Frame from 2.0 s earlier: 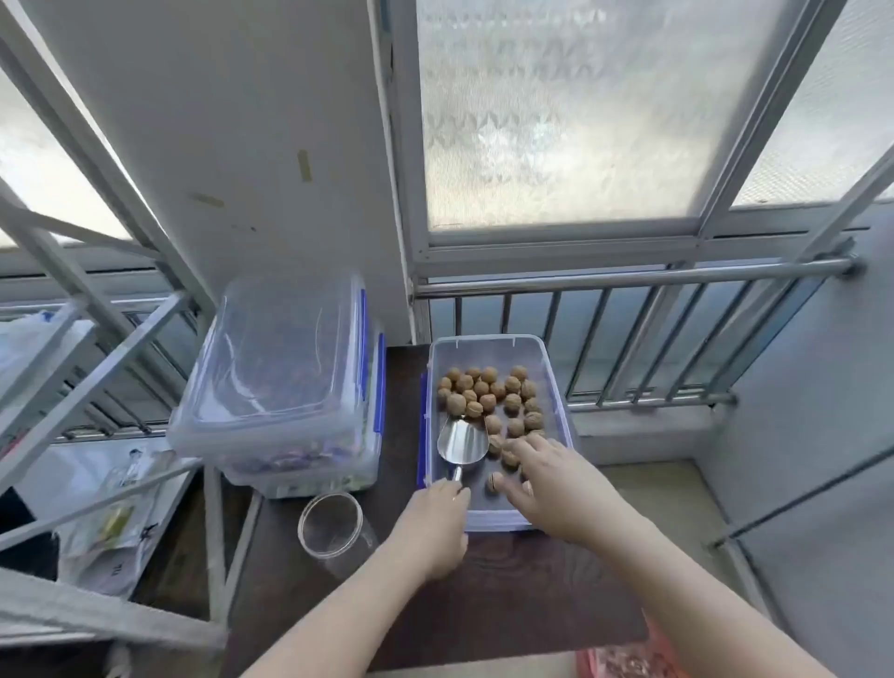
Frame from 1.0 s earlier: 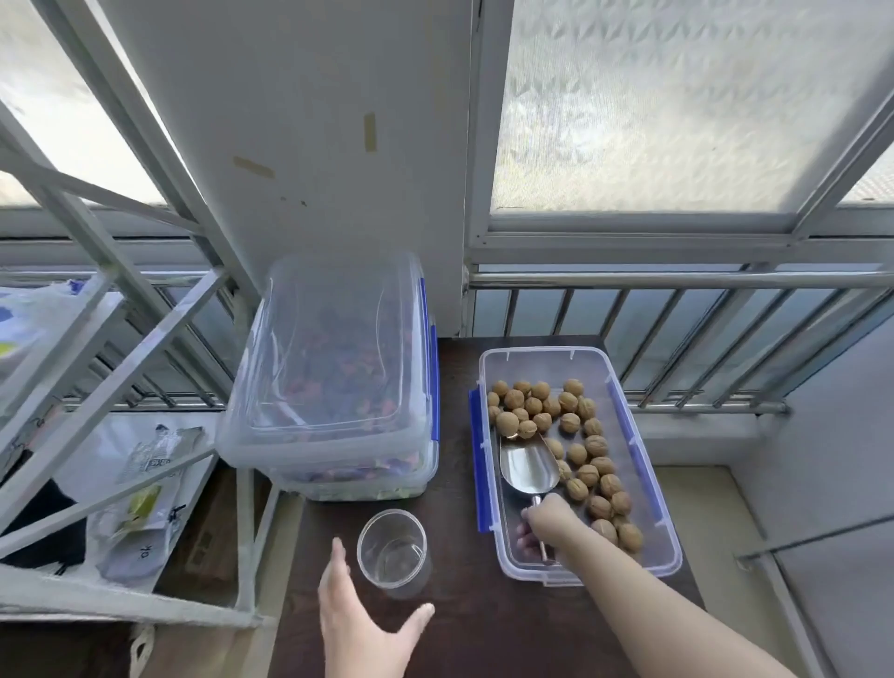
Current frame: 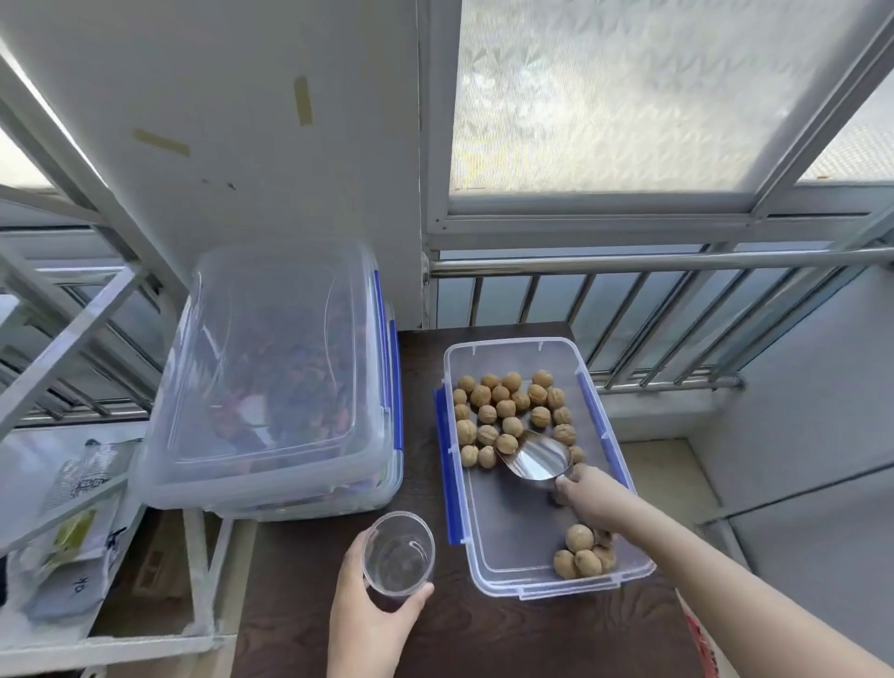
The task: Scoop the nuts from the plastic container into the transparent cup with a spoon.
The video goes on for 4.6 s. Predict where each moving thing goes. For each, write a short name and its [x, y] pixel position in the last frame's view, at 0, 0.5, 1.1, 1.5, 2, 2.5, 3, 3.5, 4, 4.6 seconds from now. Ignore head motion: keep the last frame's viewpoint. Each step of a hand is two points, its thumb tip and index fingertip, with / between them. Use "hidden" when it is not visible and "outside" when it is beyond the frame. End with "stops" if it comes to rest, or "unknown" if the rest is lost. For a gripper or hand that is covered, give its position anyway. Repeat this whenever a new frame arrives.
metal scoop: [539, 460] [489, 417] [471, 398] [492, 398] [539, 459] [542, 490] [534, 474] [557, 424] [537, 443] [542, 497]
transparent plastic cup: [398, 559] [400, 558] [404, 550] [394, 544] [432, 503] [457, 506] [449, 506] [362, 555] [379, 563] [378, 559]
scoopful of walnuts: hidden [475, 401] [465, 387] [487, 391] [525, 453] [520, 493] [441, 508] [364, 557] [381, 564] [379, 561]
left hand: [438, 600]/[382, 529] [432, 601]/[393, 526] [435, 595]/[394, 513] [433, 590]/[399, 506] [471, 542]/[406, 467] [480, 551]/[435, 465] [493, 546]/[428, 470] [412, 583]/[346, 530] [415, 590]/[351, 537] [480, 622]/[494, 563]
right hand: [561, 480]/[563, 498] [504, 434]/[510, 449] [485, 414]/[486, 436] [509, 426]/[501, 443] [587, 482]/[595, 514] [594, 479]/[621, 508] [577, 451]/[647, 462] [604, 414]/[600, 421] [567, 440]/[578, 450] [557, 512]/[548, 519]

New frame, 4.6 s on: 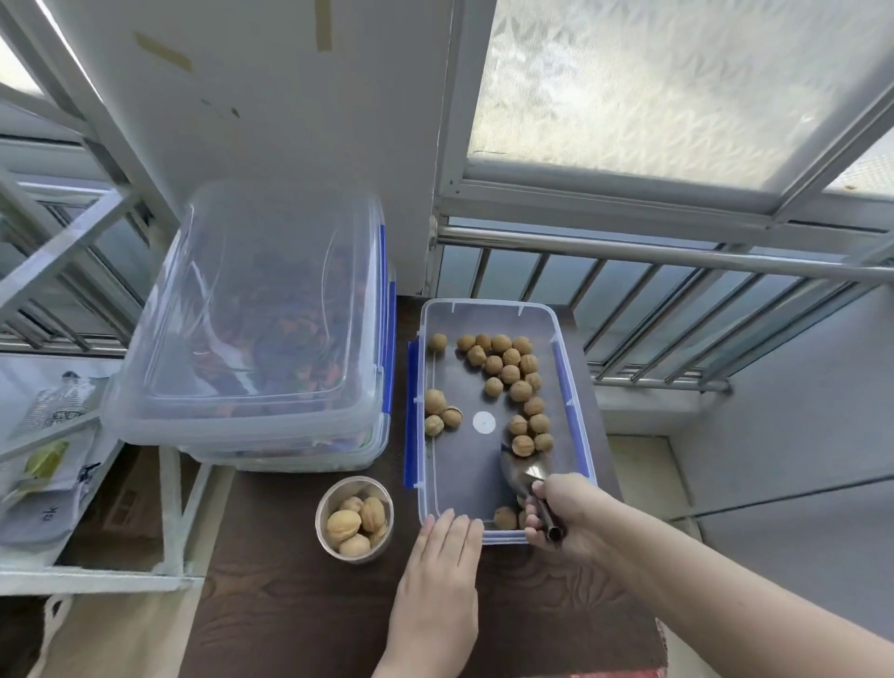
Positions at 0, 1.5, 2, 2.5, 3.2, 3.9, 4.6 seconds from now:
metal scoop: [527, 475] [520, 389] [438, 504] [409, 506] [514, 467] [443, 410] [480, 412]
scoopful of walnuts: hidden [518, 380] [441, 495] [372, 509] [347, 511] stops
scoopful of walnuts: hidden hidden hidden hidden hidden [442, 392] [480, 414]
left hand: [451, 590]/[470, 535] [410, 582]/[385, 517] [401, 544]/[345, 473] [401, 543]/[348, 472] [415, 558]/[370, 484] [450, 645]/[464, 556] [390, 557]/[319, 477]
right hand: [540, 492]/[530, 497] [522, 433]/[507, 433] [496, 529]/[505, 552] [451, 484]/[494, 504] [549, 478]/[565, 507] [447, 434]/[436, 446] [501, 466]/[486, 476]

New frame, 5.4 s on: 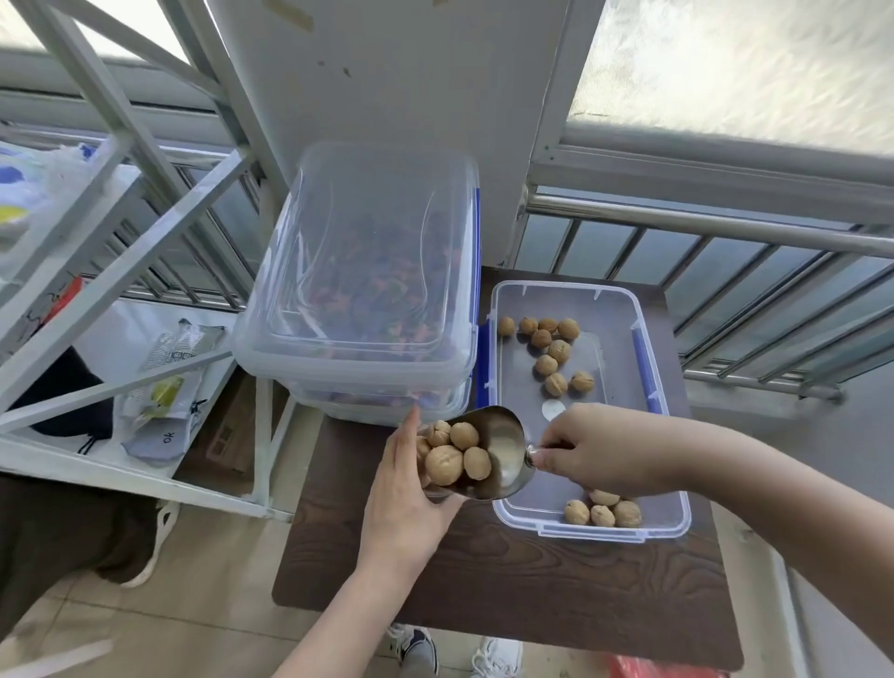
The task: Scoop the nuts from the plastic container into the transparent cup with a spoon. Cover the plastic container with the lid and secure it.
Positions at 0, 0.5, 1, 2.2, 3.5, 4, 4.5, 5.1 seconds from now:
metal scoop: [486, 453] [514, 447] [525, 461] [555, 418] hidden [558, 431] stops
clear plastic container lid: [367, 256] [367, 256] [367, 256] [367, 256] [388, 249] [624, 366] [599, 416] [606, 418]
scoopful of walnuts: [454, 453] [450, 455] [450, 456] [436, 457] stops
left hand: [471, 492]/[415, 403] [473, 491]/[413, 403] [473, 492]/[416, 406] [455, 541]/[392, 434] [340, 234]/[295, 218] [585, 386]/[498, 329] [549, 432]/[484, 408] [555, 422]/[495, 395]
right hand: [526, 446]/[568, 475] [561, 440]/[612, 461] [582, 466]/[594, 487] [572, 451]/[574, 468] [460, 262]/[502, 241] [702, 396]/[723, 363] [656, 444]/[675, 417] [671, 444]/[695, 421]

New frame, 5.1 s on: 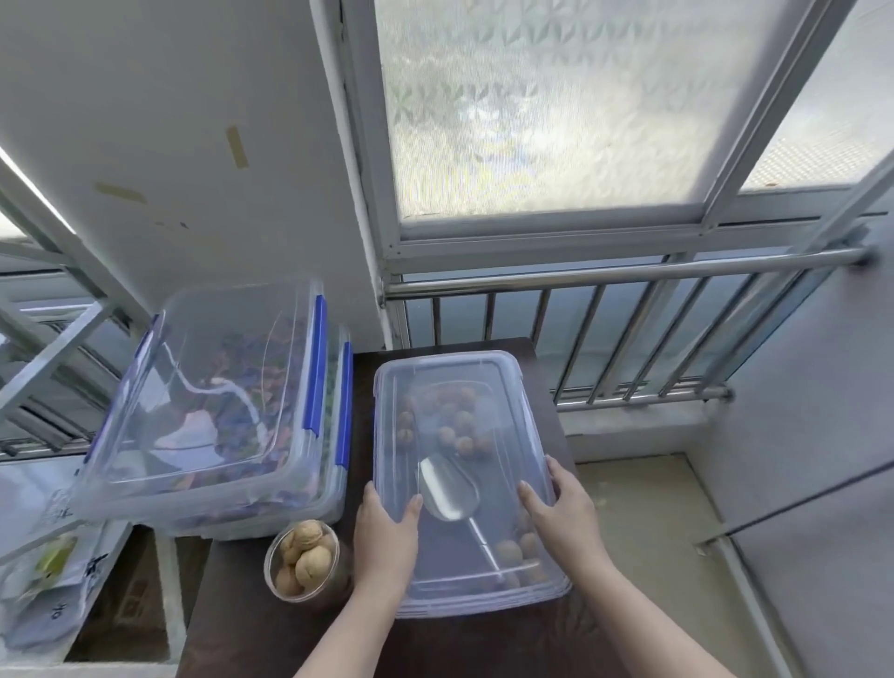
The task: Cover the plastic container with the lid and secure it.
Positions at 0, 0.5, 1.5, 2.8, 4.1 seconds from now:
left hand: [416, 491]/[365, 477] [408, 494]/[370, 480] [408, 502]/[378, 485] [396, 498]/[373, 484] [408, 475]/[363, 469]
right hand: [521, 485]/[546, 457] [521, 485]/[543, 460] [524, 499]/[539, 472] [532, 492]/[546, 464] [523, 453]/[539, 455]

